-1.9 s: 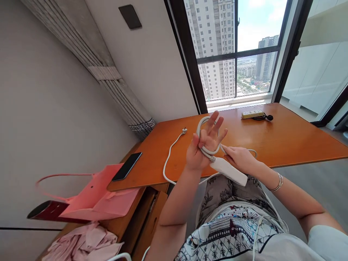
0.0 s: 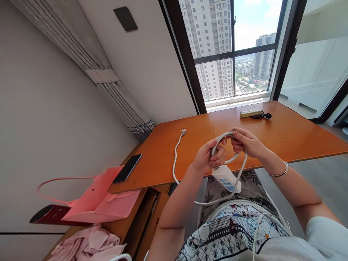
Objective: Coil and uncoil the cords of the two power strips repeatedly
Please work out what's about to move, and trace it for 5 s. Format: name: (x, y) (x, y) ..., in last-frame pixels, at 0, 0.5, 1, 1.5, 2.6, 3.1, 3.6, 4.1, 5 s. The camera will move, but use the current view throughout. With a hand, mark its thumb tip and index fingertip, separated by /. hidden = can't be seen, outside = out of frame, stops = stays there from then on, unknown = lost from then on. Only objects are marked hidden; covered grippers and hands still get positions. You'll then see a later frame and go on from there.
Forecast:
white power strip with cord: (226, 178) (227, 178) (229, 171) (227, 169) (206, 160) (222, 187) (224, 192) (227, 194) (216, 170)
left hand: (220, 139)/(223, 147) (216, 136)/(211, 150) (211, 133)/(210, 148) (201, 131)/(210, 147) (213, 141)/(218, 138) (224, 165)/(223, 161) (215, 166)/(216, 161) (201, 149)/(208, 155) (171, 147)/(187, 150)
right hand: (232, 131)/(228, 140) (238, 133)/(228, 141) (233, 135)/(229, 141) (229, 144)/(227, 151) (229, 170)/(220, 167) (221, 140)/(214, 133) (232, 135)/(225, 146) (230, 146)/(229, 151) (232, 154)/(226, 146)

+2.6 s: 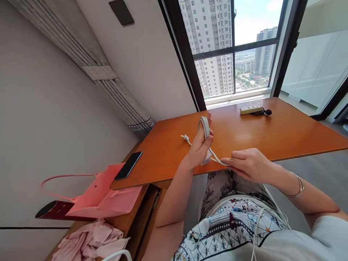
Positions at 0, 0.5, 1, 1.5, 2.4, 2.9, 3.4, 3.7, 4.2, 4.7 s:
white power strip with cord: (206, 157) (222, 182) (224, 188) (227, 189) (215, 166) (207, 157) (204, 161) (221, 187) (216, 192) (210, 181)
left hand: (213, 138)/(218, 135) (224, 161)/(223, 158) (215, 162)/(216, 157) (201, 145)/(207, 151) (171, 142)/(186, 146) (178, 158)/(183, 155) (210, 142)/(210, 142) (217, 168)/(223, 164) (178, 166)/(202, 165) (173, 151)/(192, 154)
right hand: (229, 166)/(220, 163) (221, 136)/(213, 129) (232, 131)/(225, 143) (230, 143)/(229, 148) (232, 151)/(226, 143) (236, 161)/(227, 150) (236, 180)/(226, 174) (222, 133)/(215, 131) (229, 136)/(222, 138) (243, 144)/(237, 143)

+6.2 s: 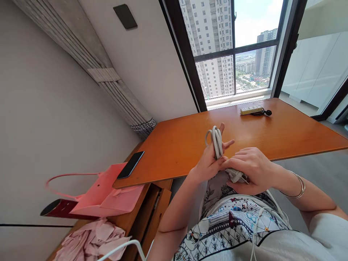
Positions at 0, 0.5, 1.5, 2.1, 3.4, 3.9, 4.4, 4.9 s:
white power strip with cord: (231, 173) (225, 185) (228, 170) (234, 141) (257, 132) (265, 122) stops
right hand: (227, 183)/(220, 173) (211, 162)/(212, 144) (240, 140)/(226, 146) (239, 141)/(243, 126) (255, 130)/(254, 131) (262, 122)/(260, 121) (261, 120)/(260, 115) (265, 132)/(264, 132)

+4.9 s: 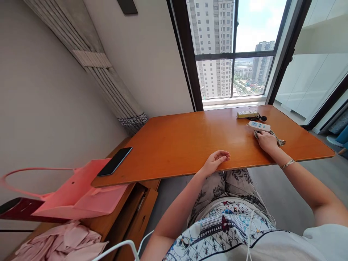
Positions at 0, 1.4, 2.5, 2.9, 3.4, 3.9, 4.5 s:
left hand: (226, 157)/(228, 155) (210, 150)/(208, 146) (210, 153)/(210, 150) stops
right hand: (259, 137)/(258, 137) (244, 151)/(243, 145) stops

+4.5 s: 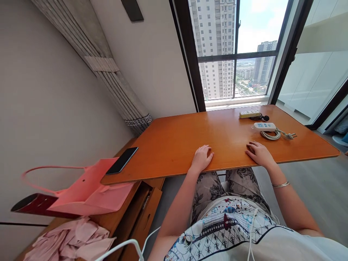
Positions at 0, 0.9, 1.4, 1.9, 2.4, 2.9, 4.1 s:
white power strip with cord: (264, 127) (264, 127) (264, 127) (264, 127) (264, 127) (256, 120) (299, 126)
left hand: (212, 153)/(212, 150) (212, 153)/(212, 150) (212, 153)/(212, 150) (212, 153)/(212, 150) (212, 153)/(212, 151) (215, 152)/(215, 148) (164, 125)/(167, 126)
right hand: (246, 150)/(246, 146) (246, 150)/(245, 146) (246, 150)/(246, 146) (259, 138)/(257, 133) (269, 133)/(268, 122) (253, 128)/(259, 122) (294, 128)/(287, 130)

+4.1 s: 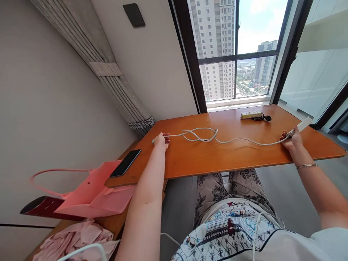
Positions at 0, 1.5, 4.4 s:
left hand: (166, 128)/(168, 128) (191, 134)/(189, 134) (181, 142)/(170, 139)

